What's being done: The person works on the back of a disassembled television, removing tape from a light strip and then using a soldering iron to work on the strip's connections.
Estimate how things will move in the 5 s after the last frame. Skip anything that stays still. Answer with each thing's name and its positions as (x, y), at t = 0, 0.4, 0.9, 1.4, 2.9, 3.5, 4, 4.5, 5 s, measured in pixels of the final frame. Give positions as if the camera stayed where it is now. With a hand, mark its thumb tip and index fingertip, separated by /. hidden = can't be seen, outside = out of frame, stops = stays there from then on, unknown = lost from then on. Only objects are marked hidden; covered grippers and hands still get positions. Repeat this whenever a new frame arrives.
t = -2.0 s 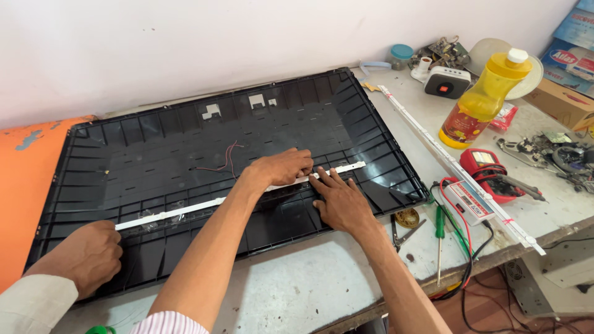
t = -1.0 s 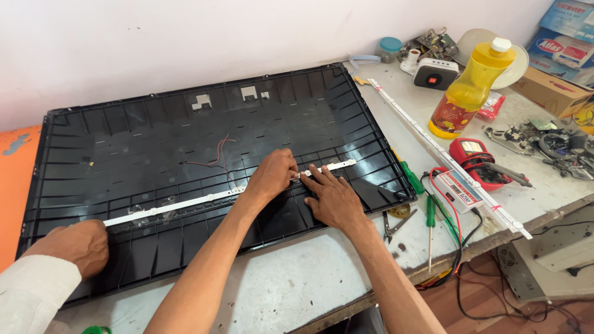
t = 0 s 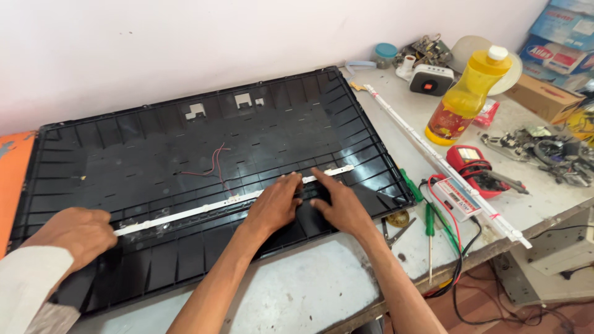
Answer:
left hand: (299, 201)/(299, 180) (294, 197)/(297, 178) (295, 200)/(297, 180) (295, 197)/(297, 179) (293, 197)/(298, 181) (293, 197)/(297, 187) (282, 184)/(287, 182) (280, 183)/(283, 183) (284, 185)/(288, 179)
right hand: (315, 199)/(316, 169) (349, 164)/(344, 157) (335, 170)/(333, 164) (327, 167)/(334, 166) (351, 154)/(348, 158) (349, 164)/(348, 148) (348, 159)/(359, 138) (343, 172)/(356, 141) (340, 175)/(357, 138)

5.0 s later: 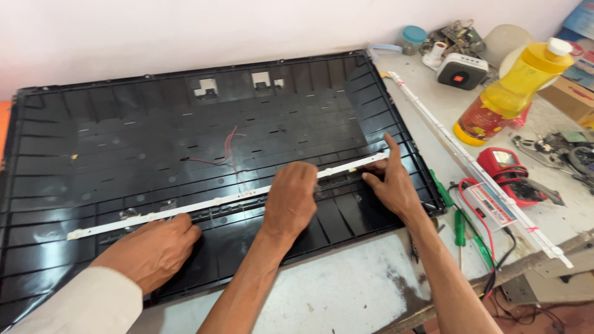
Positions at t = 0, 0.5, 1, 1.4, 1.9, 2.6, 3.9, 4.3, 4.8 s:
white LED backlight strip with solder pads: (241, 196) (242, 196) (241, 200) (252, 200) (242, 198) stops
yellow soldering iron: hidden hidden hidden hidden hidden hidden (539, 271) (521, 263) (512, 260)
left hand: (308, 186)/(314, 180) (335, 222)/(331, 213) (323, 202)/(342, 189) (329, 189)/(343, 182) (367, 253)/(381, 243) (330, 274)/(335, 263) (307, 242)/(314, 222) (318, 246)/(318, 234) (309, 239)/(304, 240)
right hand: (366, 175)/(388, 135) (370, 168)/(388, 139) (391, 169)/(397, 162) (434, 330)/(434, 324) outside outside (563, 266)/(539, 263) (551, 262)/(527, 260) (523, 251)/(500, 250)

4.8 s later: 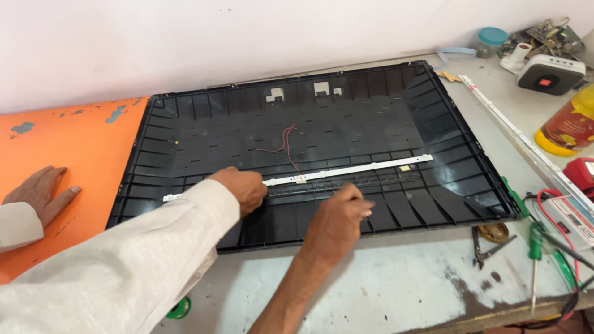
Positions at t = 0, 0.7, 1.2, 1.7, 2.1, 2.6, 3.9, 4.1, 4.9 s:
yellow soldering iron: (574, 252) (491, 195) (429, 182) (364, 179) (359, 186) (357, 188) stops
left hand: (355, 213)/(352, 214) (226, 205)/(217, 202) (309, 170)/(316, 161) (299, 168)/(306, 168) (299, 172)/(307, 170) (300, 171)/(303, 173) (293, 162)/(296, 153) (286, 161)/(288, 147) (301, 169)/(305, 168)
right hand: (586, 243)/(561, 243) (514, 212)/(495, 215) (446, 184)/(432, 191) (380, 174)/(375, 176) (374, 181)/(370, 180) (370, 183)/(367, 182) (371, 187)/(367, 183) stops

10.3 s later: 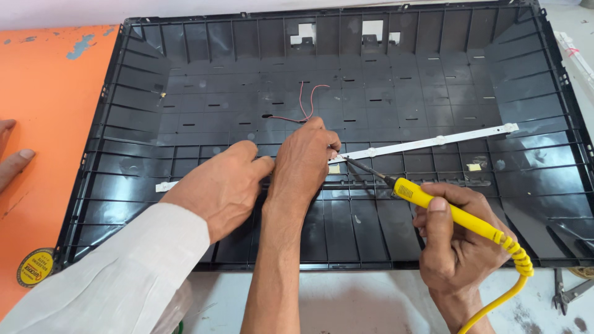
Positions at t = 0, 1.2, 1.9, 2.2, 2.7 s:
yellow soldering iron: (420, 197) (433, 186) (435, 185) (425, 186) (421, 185)
right hand: (441, 195)/(430, 189) (465, 185)/(449, 178) (468, 186)/(451, 179) (455, 185)/(441, 179) (449, 185)/(435, 178)

